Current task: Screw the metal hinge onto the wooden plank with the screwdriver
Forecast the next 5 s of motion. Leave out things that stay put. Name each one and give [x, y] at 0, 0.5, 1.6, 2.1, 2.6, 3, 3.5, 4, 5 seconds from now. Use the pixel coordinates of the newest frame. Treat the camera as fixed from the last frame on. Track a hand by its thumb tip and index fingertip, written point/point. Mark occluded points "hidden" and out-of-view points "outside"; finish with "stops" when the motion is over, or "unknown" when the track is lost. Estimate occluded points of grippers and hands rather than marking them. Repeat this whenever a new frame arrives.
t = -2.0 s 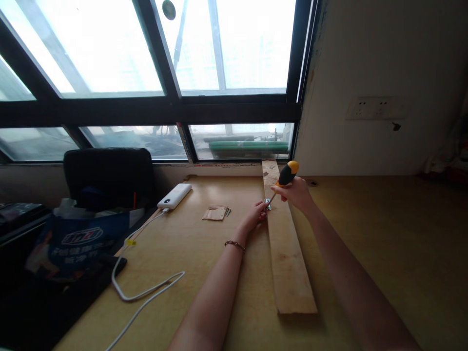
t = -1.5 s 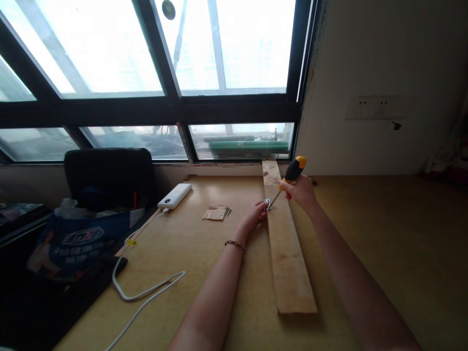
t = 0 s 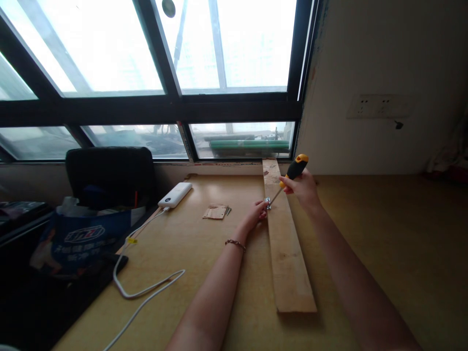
yellow and black screwdriver: [289, 176] [289, 175] [311, 170] [317, 237] [318, 231] stops
left hand: [270, 202]/[268, 206] [271, 202]/[268, 206] [271, 202]/[268, 207] [271, 202]/[267, 207] [271, 201]/[267, 206] [271, 201]/[268, 206] [268, 202]/[266, 197] [270, 201]/[269, 199] [262, 204]/[260, 199]
right hand: [279, 176]/[290, 175] [282, 178]/[290, 173] [293, 168]/[300, 168] [319, 232]/[312, 234] [325, 223]/[307, 212] [277, 208]/[268, 207] [275, 208]/[268, 209] stops

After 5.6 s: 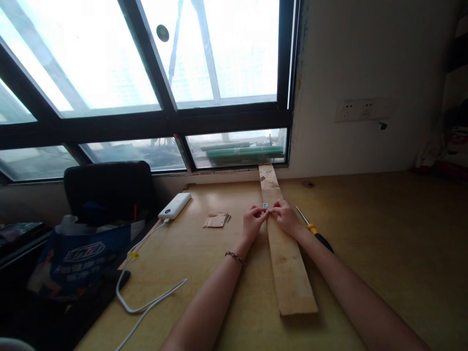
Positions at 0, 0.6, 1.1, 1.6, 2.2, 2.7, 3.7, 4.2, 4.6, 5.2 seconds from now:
small metal hinge: [265, 207] [265, 208] [266, 208] [266, 208] [265, 208] [266, 208] [265, 208] [265, 208] [263, 207] [244, 213]
small metal screws: [264, 211] [257, 208] hidden hidden [232, 221] stops
left hand: [269, 212]/[268, 211] [259, 207]/[258, 207] [245, 218]/[245, 212] [237, 218]/[237, 214] [229, 226]/[231, 224] [227, 221]/[231, 221] [230, 216]/[229, 214] [267, 211]/[266, 211] [267, 211]/[263, 211] unknown
right hand: [275, 211]/[268, 214] [274, 211]/[266, 213] [273, 211]/[267, 213] [272, 211]/[267, 213] [273, 211]/[267, 213] [274, 211]/[267, 213] [273, 211]/[267, 213] [274, 211]/[267, 212] [274, 211]/[267, 212] [300, 220]/[288, 210]

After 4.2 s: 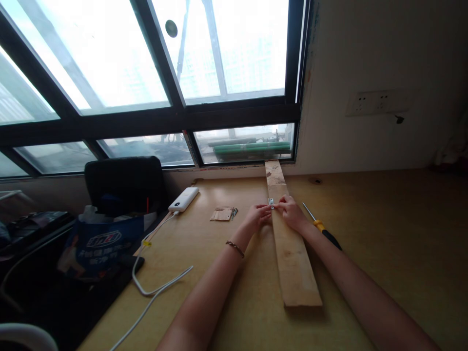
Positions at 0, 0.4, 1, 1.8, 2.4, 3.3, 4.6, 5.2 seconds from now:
yellow and black screwdriver: [322, 228] [322, 228] [321, 227] [319, 225] [320, 224] [299, 232] [205, 219] [207, 217]
small metal hinge: [271, 203] [269, 203] [249, 208] [226, 214] stops
right hand: [280, 207]/[273, 207] [280, 207]/[273, 208] [307, 216]/[294, 205] [318, 227]/[318, 220] [320, 226]/[320, 215] [298, 237]/[297, 222] [305, 221]/[303, 222] [305, 221]/[303, 223]

